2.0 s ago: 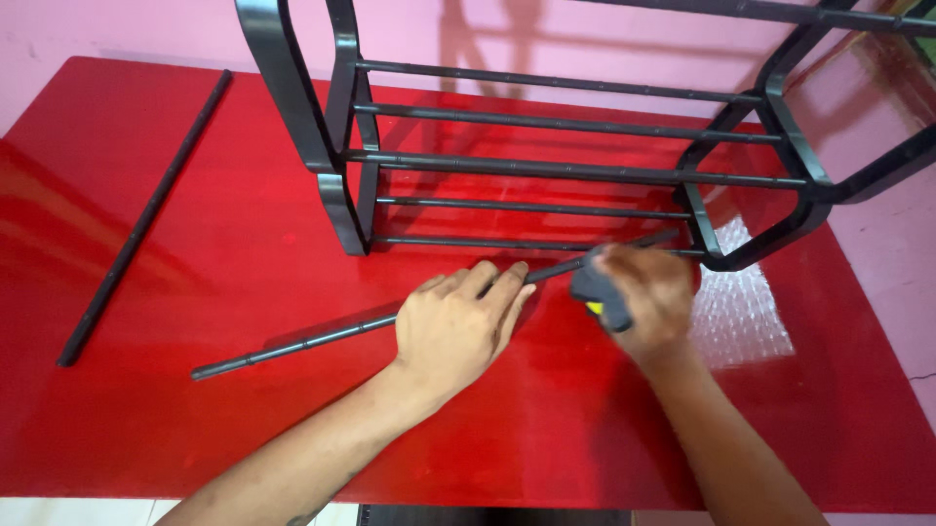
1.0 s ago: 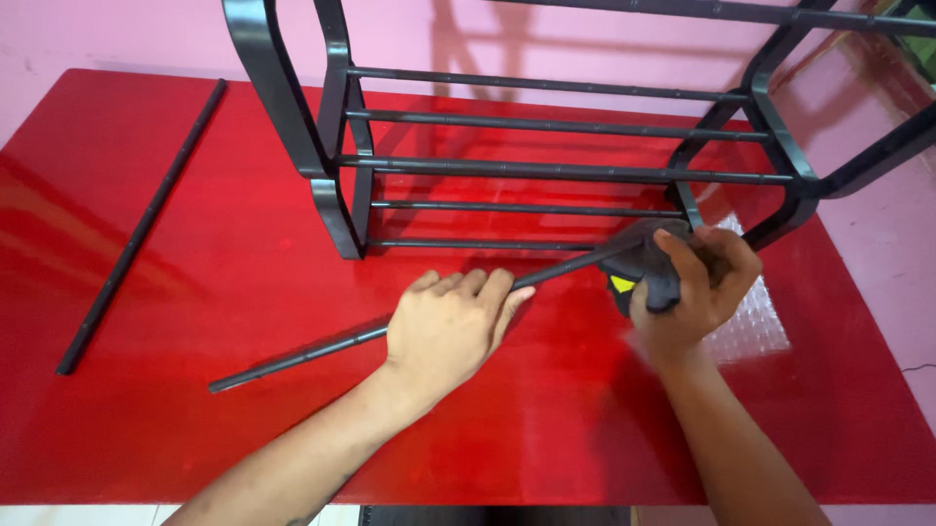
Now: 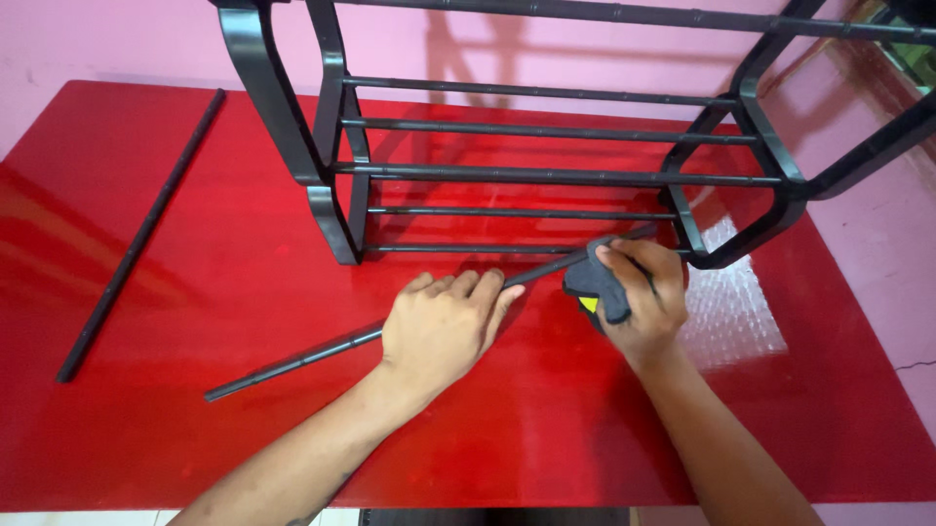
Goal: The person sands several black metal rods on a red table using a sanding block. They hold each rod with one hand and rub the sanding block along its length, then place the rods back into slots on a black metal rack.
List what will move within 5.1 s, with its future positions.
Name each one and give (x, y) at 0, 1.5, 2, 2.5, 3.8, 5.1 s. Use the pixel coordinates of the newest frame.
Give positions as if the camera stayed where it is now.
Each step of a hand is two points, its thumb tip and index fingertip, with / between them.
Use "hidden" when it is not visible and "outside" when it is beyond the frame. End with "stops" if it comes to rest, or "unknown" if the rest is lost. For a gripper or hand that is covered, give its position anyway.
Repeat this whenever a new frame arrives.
gray and yellow sanding pad: (597, 285) (611, 277) (606, 276) (598, 279) (571, 292) (601, 276)
left hand: (513, 290)/(484, 287) (502, 283)/(504, 254) (503, 288)/(503, 257) (504, 289)/(501, 260) (509, 293)/(506, 259) (492, 307)/(510, 252)
right hand: (605, 263)/(608, 247) (624, 263)/(623, 232) (601, 257)/(605, 239) (593, 261)/(595, 248) (577, 276)/(573, 257) (615, 251)/(625, 229)

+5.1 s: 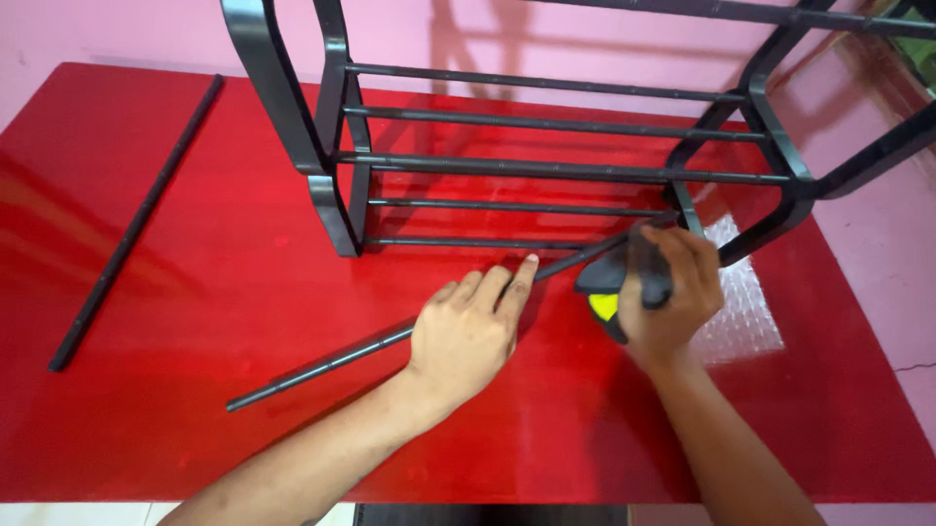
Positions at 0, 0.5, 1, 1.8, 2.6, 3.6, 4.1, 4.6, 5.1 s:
gray and yellow sanding pad: (619, 282) (587, 296) (601, 296) (611, 287) (601, 291) (588, 293) (602, 288) (605, 284) (593, 292)
left hand: (507, 310)/(528, 256) (505, 310)/(526, 259) (516, 300)/(521, 266) (512, 304)/(520, 266) (516, 299)/(521, 266) (507, 301)/(523, 262) (518, 297)/(520, 264) (521, 295)/(520, 265) (526, 295)/(515, 275)
right hand: (633, 256)/(645, 235) (611, 280)/(607, 245) (611, 287)/(606, 253) (615, 275)/(610, 256) (604, 277)/(600, 259) (608, 279)/(599, 255) (599, 268)/(600, 252) (607, 272)/(607, 251) (592, 276)/(595, 258)

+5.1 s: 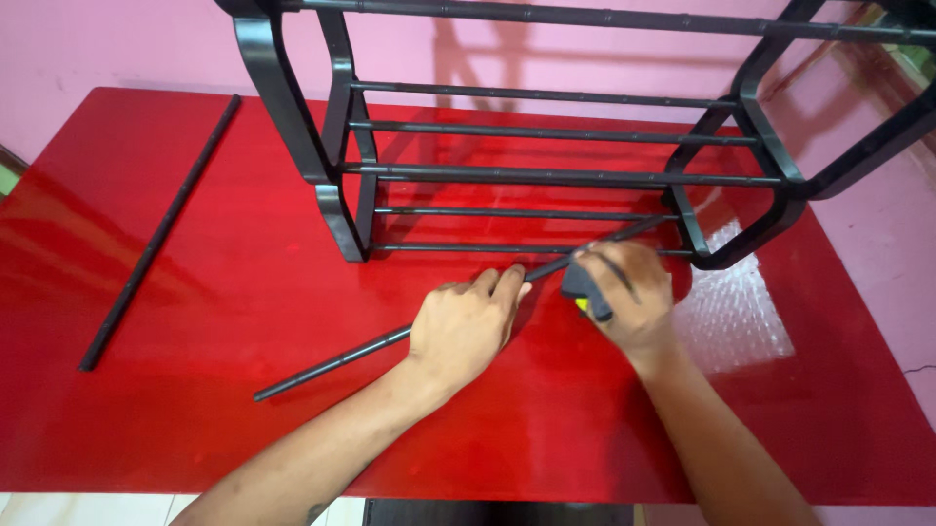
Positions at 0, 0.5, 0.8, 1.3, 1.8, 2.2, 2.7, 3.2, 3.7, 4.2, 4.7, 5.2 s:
right hand: (584, 272)/(585, 254) (604, 261)/(600, 245) (590, 279)/(580, 256) (604, 266)/(597, 247) (598, 270)/(590, 251) (602, 271)/(594, 251) (603, 270)/(596, 247) (610, 267)/(606, 241) (600, 271)/(592, 251) (600, 273)/(592, 256) (606, 278)/(601, 251) (585, 288)/(578, 266)

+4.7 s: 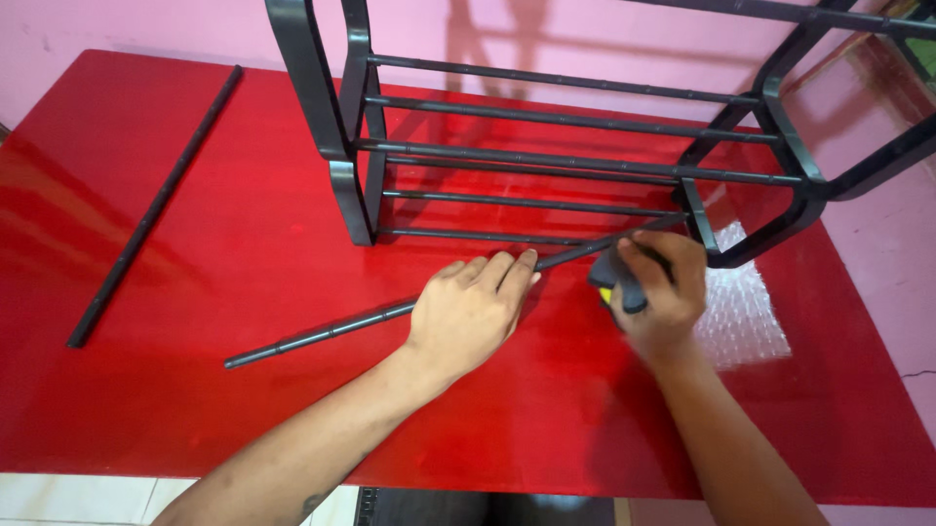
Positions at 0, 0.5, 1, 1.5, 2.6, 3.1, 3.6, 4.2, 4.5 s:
black metal rod: (456, 292) (463, 295) (484, 293) (490, 290) (480, 298) stops
gray and yellow sanding pad: (616, 276) (588, 293) (590, 286) (595, 282) (588, 300) (592, 290) (584, 291) (567, 313) (603, 287)
left hand: (529, 281)/(523, 253) (533, 286)/(523, 260) (513, 299)/(535, 250) (515, 296)/(537, 251) (529, 287)/(525, 263) stops
right hand: (618, 273)/(616, 246) (597, 283)/(592, 260) (597, 274)/(588, 251) (601, 269)/(594, 246) (567, 281)/(566, 268) (581, 278)/(578, 264) (579, 279)/(576, 266) (561, 289)/(554, 278) (605, 272)/(598, 257)

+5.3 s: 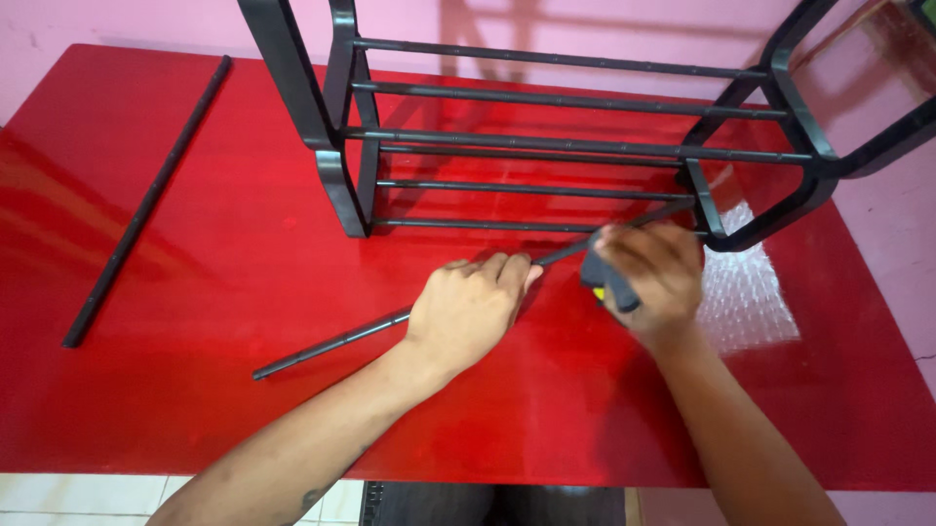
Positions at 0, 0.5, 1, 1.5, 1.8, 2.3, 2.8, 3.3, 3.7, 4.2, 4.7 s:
black metal rod: (474, 289) (466, 287) (459, 285) (460, 284) (460, 282) (459, 281) (458, 282) (461, 283) (457, 284) stops
gray and yellow sanding pad: (605, 273) (605, 272) (617, 268) (590, 282) (647, 257) (619, 272) (615, 277) (620, 278) (611, 278) (613, 271) (637, 254)
left hand: (535, 274)/(509, 278) (533, 270)/(516, 255) (532, 270)/(520, 248) (531, 270)/(519, 250) (527, 267)/(515, 248) (529, 270)/(515, 249) (528, 267)/(514, 250) (528, 267)/(514, 250) (530, 269)/(516, 249) (528, 269)/(515, 256) (527, 271)/(515, 260)
right hand: (598, 255)/(600, 244) (610, 261)/(606, 236) (626, 245)/(627, 225) (607, 259)/(597, 242) (668, 232)/(668, 207) (627, 247)/(627, 230) (614, 252)/(620, 242) (620, 252)/(626, 239) (614, 251)/(618, 235) (617, 242)/(625, 223) (661, 215)/(672, 197)

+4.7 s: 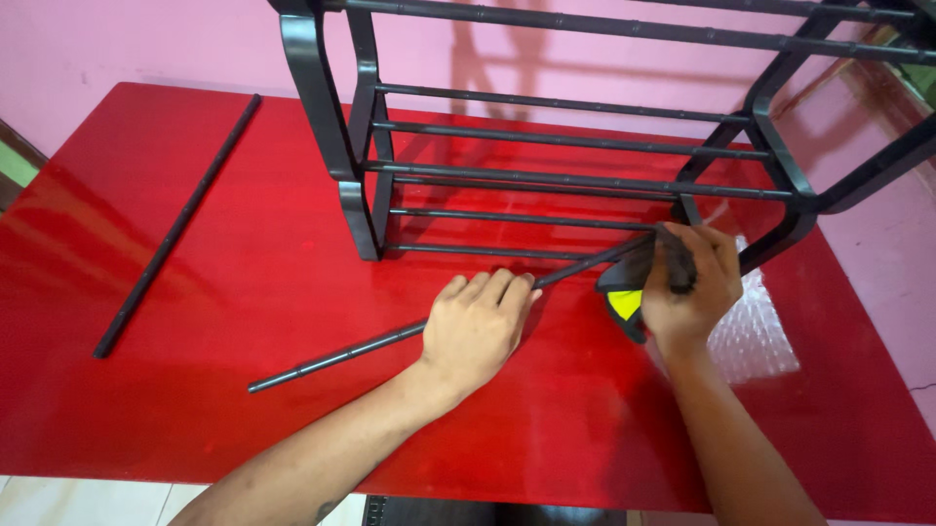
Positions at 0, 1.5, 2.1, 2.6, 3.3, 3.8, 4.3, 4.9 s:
black metal rod: (465, 308) (490, 306) (492, 307) (541, 279) (534, 282) (546, 284) (532, 284) (512, 280)
gray and yellow sanding pad: (638, 278) (574, 302) (584, 287) (632, 277) (586, 296) (619, 281) (608, 291) (609, 289)
left hand: (534, 293)/(523, 282) (522, 306)/(530, 269) (534, 306)/(534, 277) (529, 297)/(516, 281) (523, 299)/(521, 276) (533, 298)/(515, 286) (528, 296)/(518, 274) (506, 296)/(527, 261)
right hand: (659, 241)/(669, 224) (590, 284)/(581, 265) (585, 286)/(586, 274) (629, 260)/(639, 246) (580, 289)/(577, 274) (599, 284)/(598, 280) (612, 281)/(606, 266) (607, 291)/(602, 263)

